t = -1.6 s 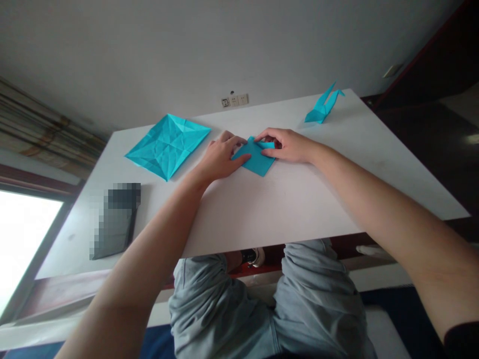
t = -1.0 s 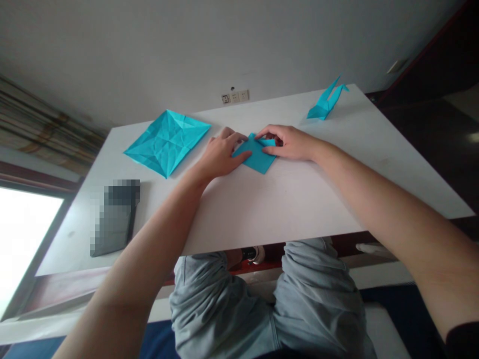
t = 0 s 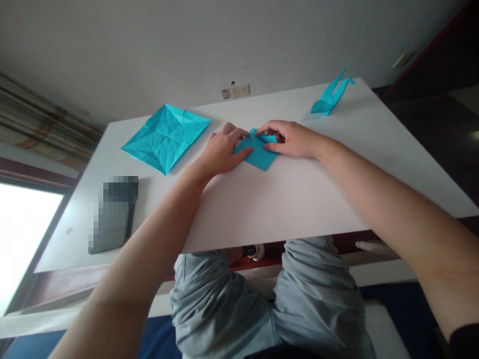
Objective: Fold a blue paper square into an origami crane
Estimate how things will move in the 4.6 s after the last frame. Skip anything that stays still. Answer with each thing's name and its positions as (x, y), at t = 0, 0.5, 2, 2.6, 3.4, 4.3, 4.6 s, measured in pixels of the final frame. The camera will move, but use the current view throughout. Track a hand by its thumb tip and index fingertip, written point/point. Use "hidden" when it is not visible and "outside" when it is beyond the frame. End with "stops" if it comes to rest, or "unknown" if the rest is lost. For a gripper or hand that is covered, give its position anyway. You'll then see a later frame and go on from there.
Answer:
right hand: (261, 151)/(254, 137) (261, 152)/(255, 138) (267, 147)/(257, 139) (265, 132)/(257, 135) (262, 145)/(256, 140) stops

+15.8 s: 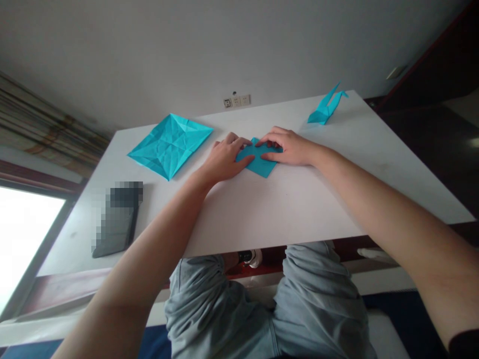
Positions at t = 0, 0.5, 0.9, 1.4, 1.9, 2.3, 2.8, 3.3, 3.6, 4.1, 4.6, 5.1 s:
left hand: (252, 156)/(252, 144) (252, 156)/(252, 144) (252, 156)/(252, 144) (252, 156)/(252, 144) (251, 157)/(251, 144) (252, 156)/(252, 145) (251, 157)/(251, 145) (249, 157)/(250, 148) (249, 158)/(251, 148) (251, 159)/(251, 149) (259, 173)/(253, 150) (251, 163)/(245, 141)

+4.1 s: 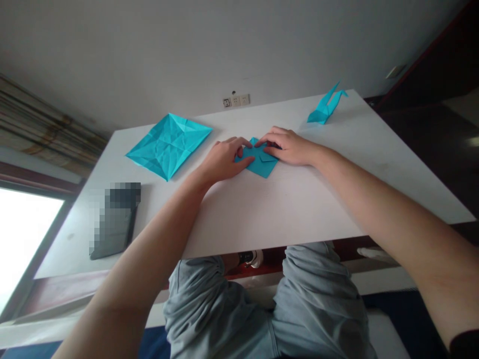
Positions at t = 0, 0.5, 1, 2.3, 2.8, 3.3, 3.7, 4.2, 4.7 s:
left hand: (251, 159)/(251, 149) (258, 172)/(252, 150) (251, 163)/(245, 140) (253, 164)/(255, 145) (248, 158)/(239, 130) (249, 158)/(242, 130) (251, 157)/(255, 142) (254, 158)/(257, 153) (253, 158)/(257, 154)
right hand: (263, 151)/(254, 147) (260, 164)/(254, 149) (261, 157)/(255, 146) (259, 165)/(252, 148) (260, 164)/(254, 149) (260, 161)/(254, 149) (264, 152)/(255, 146) (261, 153)/(254, 148) (260, 155)/(252, 148)

